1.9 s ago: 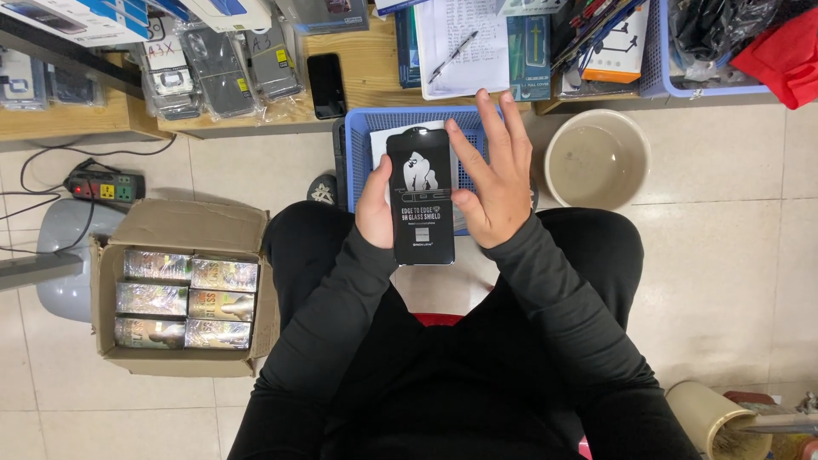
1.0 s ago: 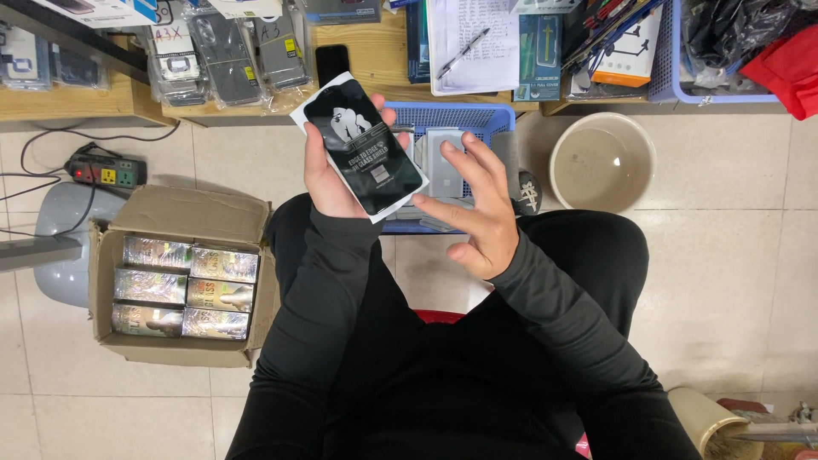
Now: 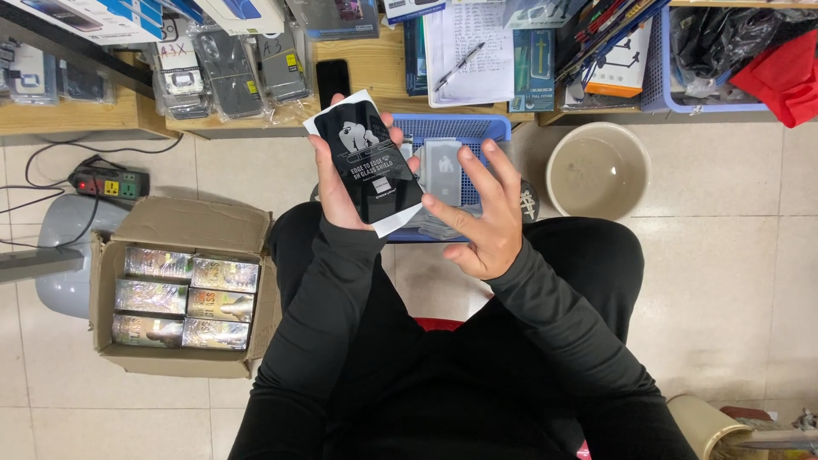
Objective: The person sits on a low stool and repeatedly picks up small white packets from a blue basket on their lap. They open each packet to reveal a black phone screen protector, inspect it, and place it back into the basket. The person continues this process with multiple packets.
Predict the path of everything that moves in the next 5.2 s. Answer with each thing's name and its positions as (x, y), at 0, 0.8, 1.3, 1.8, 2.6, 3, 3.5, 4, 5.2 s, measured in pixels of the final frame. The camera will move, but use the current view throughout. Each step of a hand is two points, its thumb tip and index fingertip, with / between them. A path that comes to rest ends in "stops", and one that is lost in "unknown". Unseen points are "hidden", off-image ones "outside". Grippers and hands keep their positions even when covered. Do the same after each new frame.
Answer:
black screen protector with gorilla print: (368, 162) (395, 177) (400, 186) (404, 195) (403, 193) (403, 190) (427, 192) (476, 193) (523, 182)
white paper sleeve packet: (360, 162) (356, 167) (426, 192) (368, 174) (366, 173) (368, 171) (397, 164) (437, 180) (428, 186)
left hand: (312, 138)/(339, 99) (360, 186)/(362, 118) (444, 230)/(440, 148) (369, 195)/(407, 134) (364, 191)/(404, 132) (370, 182)/(407, 127) (409, 172)/(429, 128) (442, 178)/(444, 135) (422, 160)/(445, 140)
right hand: (446, 261)/(422, 200) (429, 299)/(393, 252) (463, 272)/(433, 207) (543, 188)/(509, 127) (524, 157)/(491, 132) (511, 157)/(480, 139) (467, 173)/(473, 133) (501, 154)/(475, 127) (597, 137)/(526, 96)

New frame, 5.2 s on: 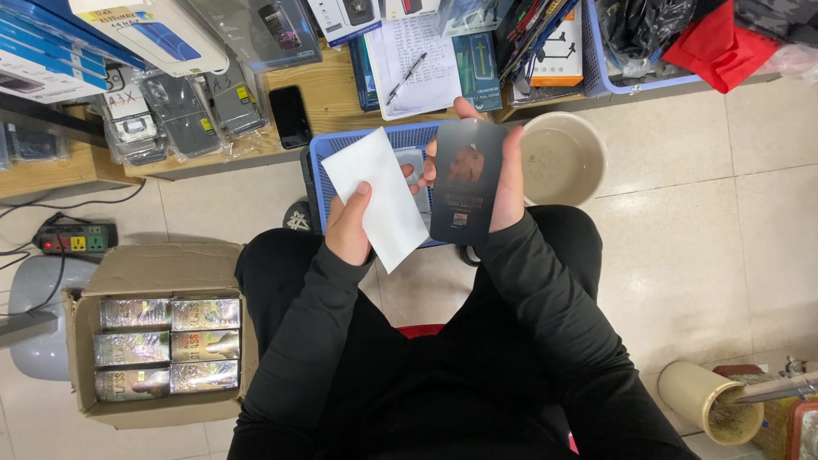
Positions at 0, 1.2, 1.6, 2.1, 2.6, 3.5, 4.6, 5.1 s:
black screen protector with gorilla print: (465, 181) (456, 190) (449, 174) (467, 144) (420, 144) hidden hidden hidden
white paper sleeve packet: (377, 198) (383, 200) (392, 194) (390, 181) (398, 191) (375, 196) (419, 199) (357, 157)
left hand: (365, 174)/(388, 152) (381, 181)/(388, 212) (392, 179)/(392, 211) (379, 175)/(385, 179) (395, 185)/(392, 189) (366, 163)/(363, 166) (413, 193)/(397, 201) (348, 166)/(336, 156)
right hand: (523, 130)/(455, 100) (513, 144)/(456, 110) (500, 135)/(468, 93) (538, 109)/(512, 88) (427, 154)/(440, 113) (381, 225)/(385, 208) (456, 119)/(437, 147) (448, 130)/(435, 137)

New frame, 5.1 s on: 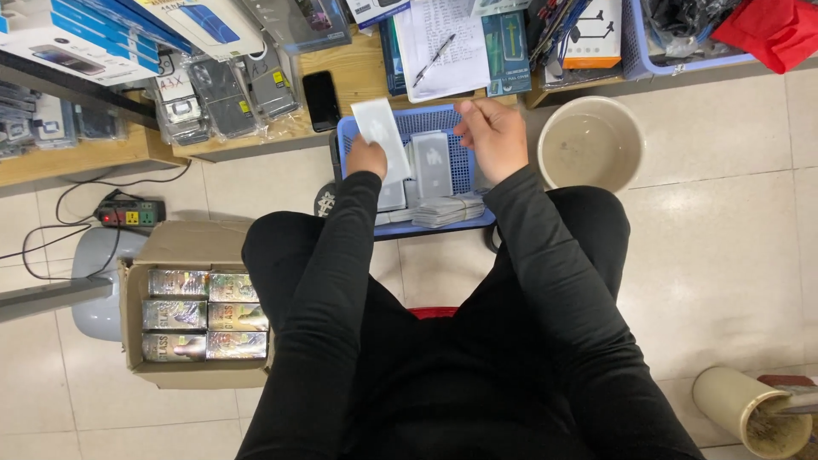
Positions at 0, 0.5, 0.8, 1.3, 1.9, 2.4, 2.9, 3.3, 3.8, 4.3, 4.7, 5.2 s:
white paper sleeve packet: (382, 138) (384, 167) (384, 162) (385, 173) stops
white paper sleeve packet: (432, 165) (432, 165) (432, 165) (432, 165) (433, 159) (439, 156) (436, 152) (434, 146) (406, 151) (369, 159) (378, 168) (367, 163)
left hand: (374, 147)/(362, 137) (379, 177)/(362, 158) (409, 178)/(383, 153) (450, 174)/(417, 145) (437, 173)/(413, 143) (452, 167)/(428, 152) (452, 166)/(420, 137) (454, 161)/(407, 129) (391, 157)/(391, 133) (336, 144)/(392, 132) (332, 140)/(409, 130) (328, 142)/(407, 135)
right hand: (467, 102)/(455, 110) (467, 88)/(468, 123) (499, 102)/(505, 132) (500, 103)/(498, 121) (499, 106)/(495, 122) (480, 125)/(477, 145) (487, 71)/(481, 92) (475, 105)/(491, 99) (422, 197)/(415, 200) (385, 191)/(378, 194) (402, 215)/(397, 206) (399, 207)/(396, 213)

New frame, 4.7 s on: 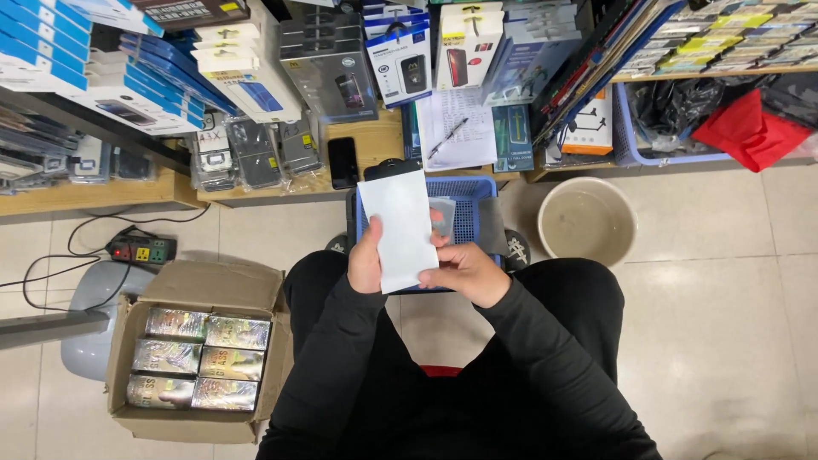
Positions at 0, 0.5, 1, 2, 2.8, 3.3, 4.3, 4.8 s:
white paper sleeve packet: (399, 231) (391, 226) (473, 297) (443, 273) (391, 239) (394, 241) (385, 241) (403, 252)
black screen protector with gorilla print: (390, 169) (377, 157) (491, 231) (451, 274) (397, 237) (402, 240) (393, 236) (424, 269)
left hand: (365, 207)/(433, 202) (362, 208)/(432, 207) (456, 267)/(511, 292) (433, 238)/(481, 255) (361, 215)/(416, 205) (365, 216)/(419, 209) (359, 219)/(412, 212) (407, 243)/(423, 259)
right hand: (419, 277)/(414, 267) (418, 269)/(414, 274) (530, 227)/(471, 195) (484, 227)/(454, 213) (404, 316)/(381, 269) (406, 311)/(383, 269) (393, 327)/(367, 293) (439, 287)/(419, 238)

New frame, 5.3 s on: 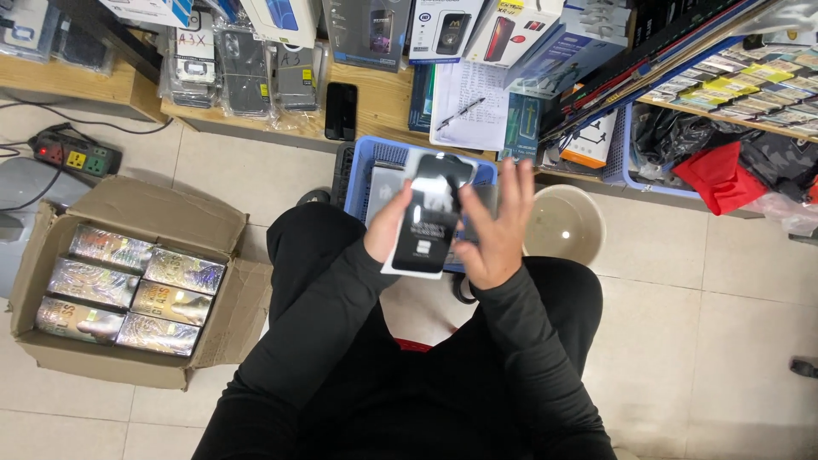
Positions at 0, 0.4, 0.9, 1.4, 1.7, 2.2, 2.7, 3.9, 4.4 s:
white paper sleeve packet: (426, 212) (421, 212) (441, 233) (397, 192) (402, 201) (442, 226) (429, 213) (387, 183) (363, 173)
black screen protector with gorilla print: (432, 213) (429, 213) (455, 247) (406, 189) (410, 198) (453, 239) (445, 235) (398, 177) (377, 163)
left hand: (413, 179)/(455, 195) (399, 170)/(454, 182) (449, 218)/(474, 233) (374, 153)/(441, 162) (370, 162)/(432, 170) (440, 210)/(470, 220) (418, 207)/(445, 201) (369, 154)/(415, 144) (341, 134)/(393, 121)
right hand: (455, 254)/(461, 188) (414, 274)/(398, 223) (471, 247)/(467, 189) (409, 288)/(391, 231) (401, 281)/(383, 232) (459, 248)/(450, 194) (443, 242)/(439, 185) (441, 237)/(436, 188) (393, 277)/(388, 227)

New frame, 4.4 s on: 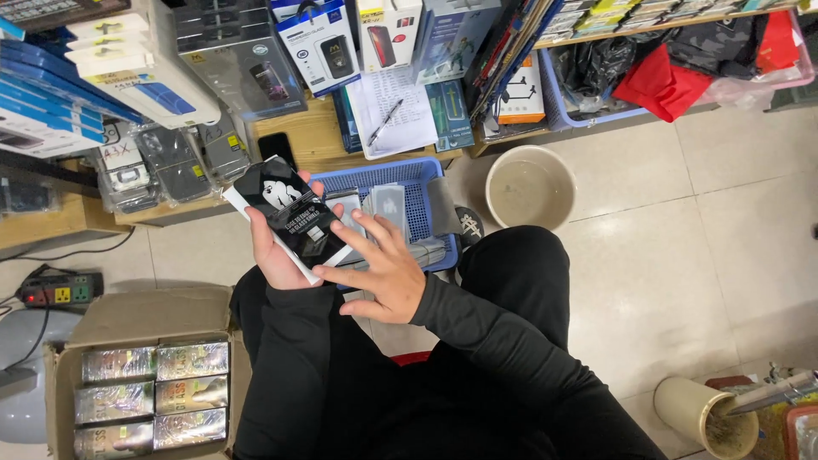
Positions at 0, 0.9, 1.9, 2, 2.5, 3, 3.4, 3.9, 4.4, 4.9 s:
white paper sleeve packet: (281, 227) (300, 220) (360, 255) (368, 259) (361, 241) (336, 234) (356, 243) (362, 244) (349, 235) (343, 230)
black screen protector with gorilla print: (291, 213) (305, 209) (376, 246) (382, 251) (370, 237) (343, 227) (367, 239) (371, 242) (355, 231) (350, 223)
left hand: (244, 202)/(293, 169) (241, 190)/(306, 157) (360, 225)/(380, 179) (375, 228)/(388, 183) (339, 212)/(365, 174) (292, 193)/(341, 162) (330, 205)/(372, 186) (332, 212)/(380, 184) (307, 201)/(360, 178) (299, 187)/(361, 177)
right hand: (337, 316)/(315, 272) (388, 297)/(360, 249) (391, 272)/(362, 236) (398, 260)/(371, 219) (399, 257)/(380, 200) (357, 301)/(326, 266) (389, 265)/(362, 222) (418, 250)/(403, 188) (361, 291)/(330, 250) (358, 259)/(325, 205)

